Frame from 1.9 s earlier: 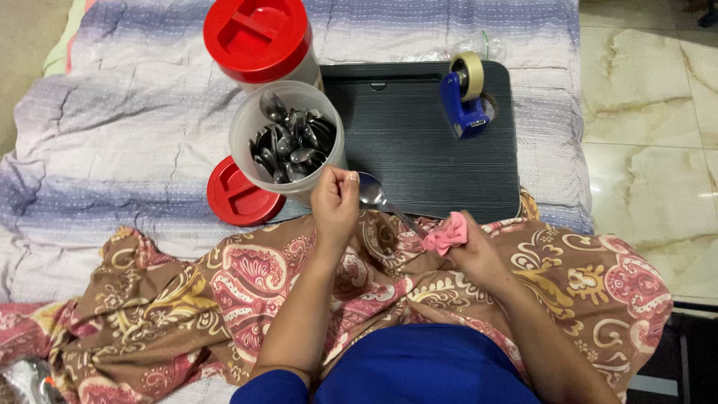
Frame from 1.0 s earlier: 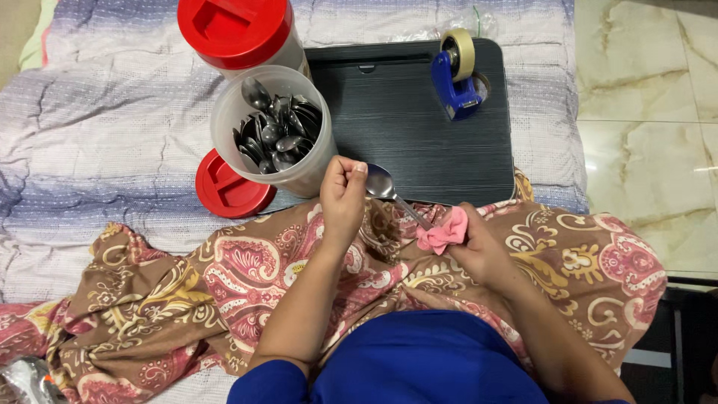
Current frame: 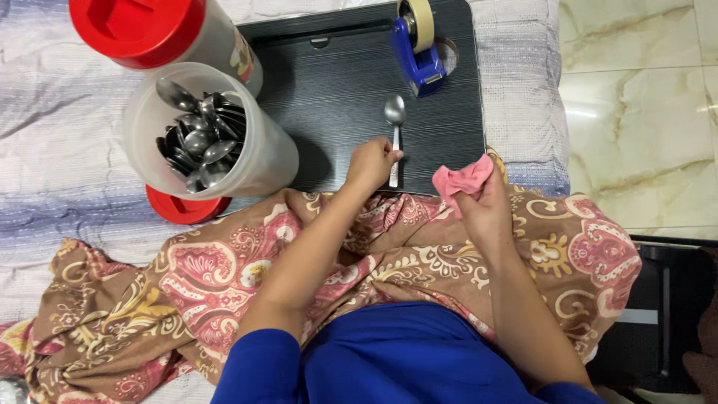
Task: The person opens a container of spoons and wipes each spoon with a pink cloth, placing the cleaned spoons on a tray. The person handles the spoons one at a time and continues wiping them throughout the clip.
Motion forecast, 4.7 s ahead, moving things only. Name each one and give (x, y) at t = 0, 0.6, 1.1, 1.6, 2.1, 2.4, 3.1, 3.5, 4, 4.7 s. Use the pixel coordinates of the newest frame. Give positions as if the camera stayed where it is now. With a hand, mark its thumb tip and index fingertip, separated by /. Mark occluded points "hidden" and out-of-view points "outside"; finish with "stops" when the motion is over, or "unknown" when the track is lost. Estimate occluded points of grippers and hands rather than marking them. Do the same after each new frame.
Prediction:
pink cloth: (462, 182) (434, 197) (345, 187) (300, 170) (253, 189) (302, 209) (391, 182) (398, 184) (392, 183) (409, 173)
large metal spoon: hidden hidden hidden hidden (162, 107) (286, 129) (387, 209) (390, 214) (382, 207) (387, 204)
left hand: (403, 152)/(390, 153) (386, 174)/(380, 173) (209, 123)/(204, 102) (211, 120)/(210, 108) (171, 101)/(151, 84) (275, 130)/(298, 134) (381, 216)/(385, 227) (383, 221)/(387, 223) (378, 214)/(375, 218) (381, 212)/(383, 218)
right hand: (455, 186)/(463, 171) (435, 211)/(427, 182) (337, 157)/(335, 156) (289, 141)/(286, 133) (232, 145)/(239, 143) (295, 167)/(297, 174) (393, 175)/(399, 160) (395, 180)/(414, 135) (390, 175)/(397, 149) (400, 161)/(432, 133)

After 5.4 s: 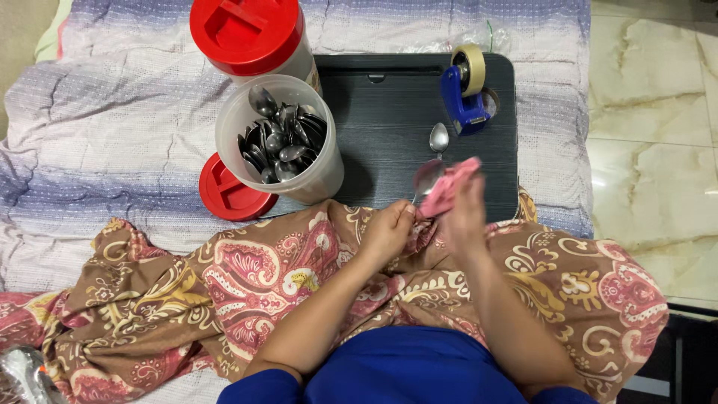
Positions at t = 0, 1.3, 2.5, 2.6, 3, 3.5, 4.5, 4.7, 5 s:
pink cloth: (448, 187) (412, 229) (416, 236) (416, 245) (444, 248) (406, 226) (413, 235) (424, 245) (430, 244)
large metal spoon: (415, 200) (397, 202) (421, 233) (415, 225) (380, 200) (399, 210) (397, 205) (396, 201) (392, 190)
left hand: (413, 209)/(412, 218) (371, 178)/(372, 182) (400, 196)/(401, 203) (386, 187)/(385, 196) (350, 166)/(352, 173) (386, 190)/(383, 194) (375, 180)/(373, 183) (367, 174)/(367, 180) (365, 172)/(367, 177)
right hand: (464, 176)/(456, 169) (415, 233)/(422, 190) (416, 214)/(410, 203) (414, 220)/(404, 205) (439, 226)/(431, 223) (405, 216)/(414, 205) (411, 228)/(419, 209) (423, 238)/(433, 220) (428, 239)/(435, 220)

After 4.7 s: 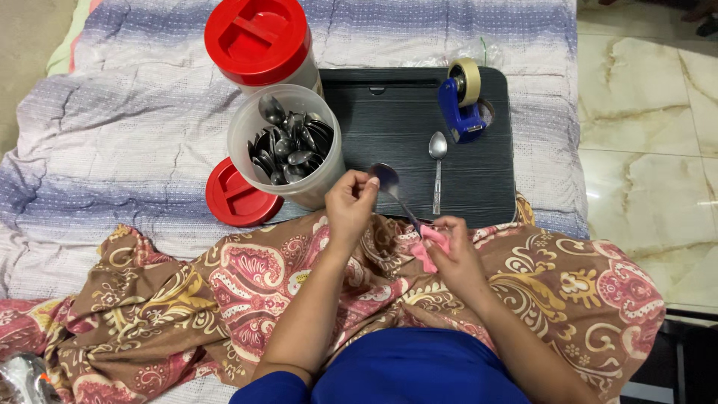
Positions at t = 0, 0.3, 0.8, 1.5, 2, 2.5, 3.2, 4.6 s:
pink cloth: (430, 247) (436, 246) (477, 193) (480, 188) (472, 199) (461, 200) (438, 215) (473, 192)
large metal spoon: (402, 204) (398, 194) (430, 193) (442, 210) (445, 211) (428, 211) (410, 218) (437, 202)
left hand: (374, 179)/(374, 185) (372, 178)/(374, 182) (413, 211)/(412, 212) (421, 228)/(417, 223) (421, 222)/(417, 225) (404, 220)/(406, 219) (395, 224)/(393, 220) (418, 221)/(419, 217)
right hand: (429, 240)/(438, 222) (433, 241)/(439, 222) (494, 184)/(489, 178) (471, 188)/(492, 152) (477, 187)/(467, 177) (455, 203)/(441, 197) (424, 222)/(427, 206) (483, 196)/(483, 165)

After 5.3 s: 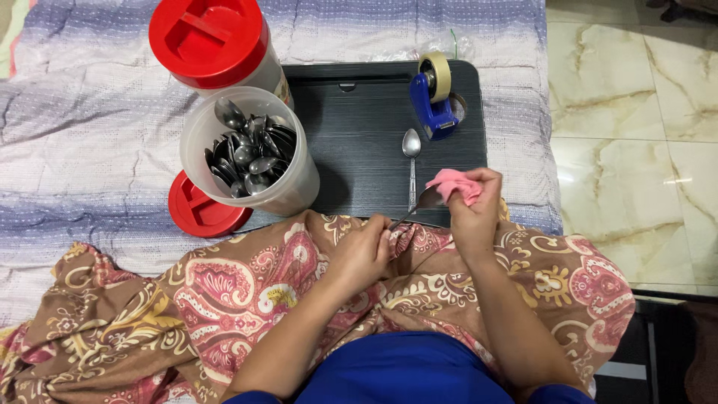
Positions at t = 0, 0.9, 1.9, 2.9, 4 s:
pink cloth: (454, 185) (407, 211) (413, 220) (409, 209) (400, 230)
large metal spoon: (408, 213) (392, 220) (391, 222) (388, 181) (411, 208)
left hand: (389, 232)/(388, 226) (382, 235)/(385, 227) (375, 234)/(380, 224) (385, 202)/(388, 202) (399, 244)/(398, 249)
right hand: (450, 187)/(467, 170) (405, 212)/(402, 206) (407, 219)/(401, 209) (413, 211)/(412, 198) (397, 232)/(411, 229)

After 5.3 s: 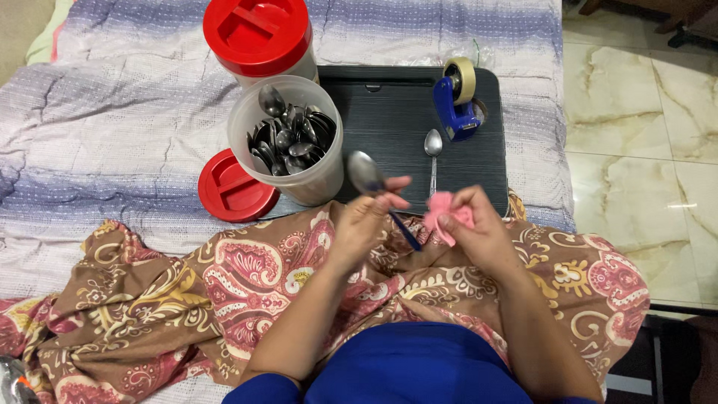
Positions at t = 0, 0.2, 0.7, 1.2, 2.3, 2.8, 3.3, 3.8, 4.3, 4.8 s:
pink cloth: (447, 215) (419, 231) (451, 232) (417, 226) (420, 239) (460, 229) (443, 188) (449, 198) (429, 202) (472, 190)
large metal spoon: (386, 205) (400, 213) (359, 193) (400, 212) (411, 219) (371, 191) (435, 219) (430, 218) (426, 217) (443, 213)
left hand: (386, 201)/(405, 209) (405, 207)/(424, 212) (345, 178)/(364, 197) (401, 219)/(414, 200) (406, 211)/(428, 215) (370, 184)/(391, 191) (421, 239)/(423, 239) (426, 243)/(429, 245) (421, 219)/(422, 242) (433, 229)/(437, 235)
right hand: (434, 219)/(441, 211) (407, 226)/(415, 212) (445, 230)/(454, 225) (408, 222)/(414, 210) (409, 233)/(415, 212) (453, 228)/(460, 216) (438, 199)/(430, 195) (429, 218)/(425, 217) (464, 195)/(448, 174) (468, 182)/(475, 166)

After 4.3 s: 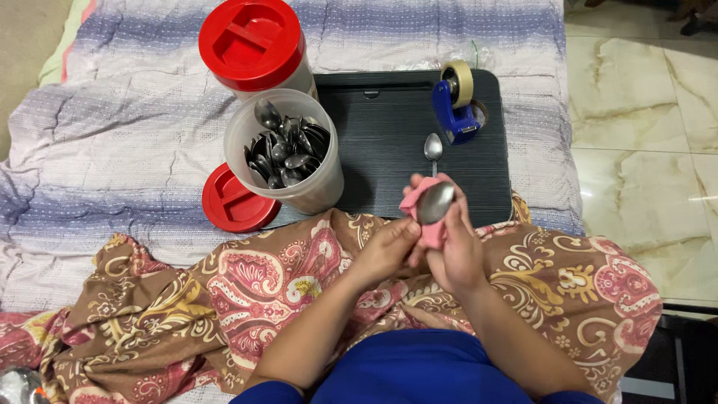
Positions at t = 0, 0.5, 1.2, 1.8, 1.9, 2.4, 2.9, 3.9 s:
pink cloth: (424, 209) (468, 196) (426, 207) (449, 194) (458, 194) (454, 221) (466, 212) hidden
large metal spoon: (420, 224) (437, 220) (428, 201) (433, 197) (436, 201) (449, 191) (465, 181) (409, 157)
left hand: (418, 225)/(419, 249) (430, 235)/(435, 241) (416, 227)/(418, 233) (419, 226)/(419, 234) (422, 227)/(423, 237) (449, 213)/(445, 219) (437, 205)/(442, 187) (272, 168)/(266, 147)
right hand: (458, 200)/(443, 179) (464, 187)/(471, 170) (429, 193)/(431, 174) (445, 179)/(458, 156) (458, 174)/(470, 155) (448, 200)/(454, 192) (463, 191)/(469, 186) (308, 139)/(296, 125)

